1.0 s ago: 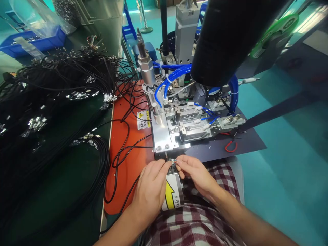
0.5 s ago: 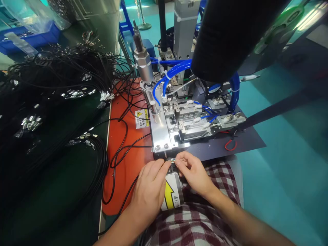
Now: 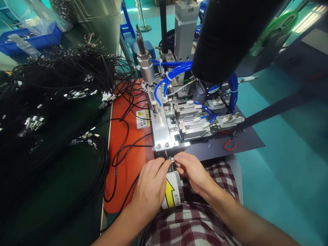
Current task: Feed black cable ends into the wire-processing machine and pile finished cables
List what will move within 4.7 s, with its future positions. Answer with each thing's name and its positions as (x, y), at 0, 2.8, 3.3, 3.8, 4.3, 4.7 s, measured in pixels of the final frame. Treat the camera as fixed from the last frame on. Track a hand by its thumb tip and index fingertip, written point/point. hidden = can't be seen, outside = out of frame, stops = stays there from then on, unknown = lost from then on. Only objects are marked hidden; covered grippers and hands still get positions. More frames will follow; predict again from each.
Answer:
black cable with metal plug: (129, 192) (113, 186) (113, 186) hidden hidden hidden
looped bundle of black cables: (99, 175) (99, 175) (71, 204) (63, 202) (98, 183) (88, 187)
left hand: (163, 174)/(171, 162) (72, 228)/(80, 218) (18, 245)/(32, 231) (43, 230)/(40, 222) (91, 192)/(86, 195) (83, 191)/(77, 196)

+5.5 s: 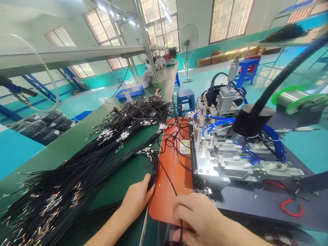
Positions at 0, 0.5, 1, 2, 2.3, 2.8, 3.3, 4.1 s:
black cable with metal plug: (170, 182) (178, 169) (181, 184) (161, 208) (162, 208) (164, 208) (160, 207) (162, 202)
left hand: (152, 185)/(152, 184) (194, 192)/(199, 184) (161, 191)/(160, 196) (219, 198)/(222, 202) (220, 201)/(222, 192) (218, 197)/(218, 191) (220, 192)/(216, 198) (215, 187)/(211, 198)
right hand: (179, 226)/(180, 226) (225, 209)/(214, 207) (247, 195)/(233, 197) (231, 195)/(227, 202) (227, 196)/(227, 203) (224, 194)/(224, 202) (217, 197)/(220, 208) (218, 190)/(218, 198)

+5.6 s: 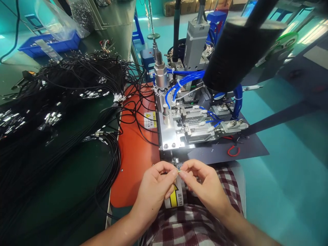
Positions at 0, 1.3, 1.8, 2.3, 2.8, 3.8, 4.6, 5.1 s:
black cable with metal plug: (108, 215) (108, 216) (108, 218) (109, 213) (112, 203) stops
left hand: (179, 168)/(176, 176) (181, 169)/(175, 177) (182, 170)/(177, 178) (171, 168)/(175, 168) (166, 167)/(174, 162) (166, 168)/(173, 164) stops
right hand: (179, 171)/(182, 175) (180, 171)/(182, 177) (181, 172)/(182, 178) (182, 161)/(185, 167) (179, 157)/(182, 163) stops

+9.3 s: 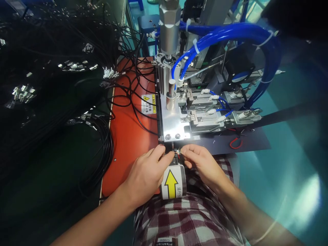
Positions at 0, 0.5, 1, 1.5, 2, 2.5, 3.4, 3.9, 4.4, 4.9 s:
black cable with metal plug: (102, 199) (103, 198) (102, 199) (99, 202) (99, 201) (100, 203) (99, 203) (99, 207) (103, 186) (105, 183)
left hand: (165, 161)/(172, 157) (165, 160)/(173, 154) (166, 161)/(172, 154) (165, 161)/(172, 156) (164, 162)/(171, 156) (166, 161)/(171, 156) (165, 160)/(172, 155) (145, 176)/(160, 156) (151, 175)/(151, 156) (149, 174)/(152, 156)
right hand: (182, 149)/(184, 157) (181, 148)/(182, 154) (181, 148)/(182, 155) (180, 149)/(180, 153) (181, 148)/(181, 155) (179, 157)/(180, 162) (183, 146)/(183, 155) stops

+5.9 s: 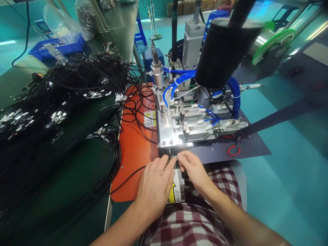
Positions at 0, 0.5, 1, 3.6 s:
black cable with metal plug: (123, 183) (126, 181) (119, 188) (116, 177)
left hand: (171, 172)/(175, 160) (174, 169)/(176, 159) (151, 184)/(153, 163) (80, 213)/(90, 204)
right hand: (177, 152)/(179, 161) (178, 153)/(180, 159) (178, 153)/(180, 161) (125, 229)/(125, 227)

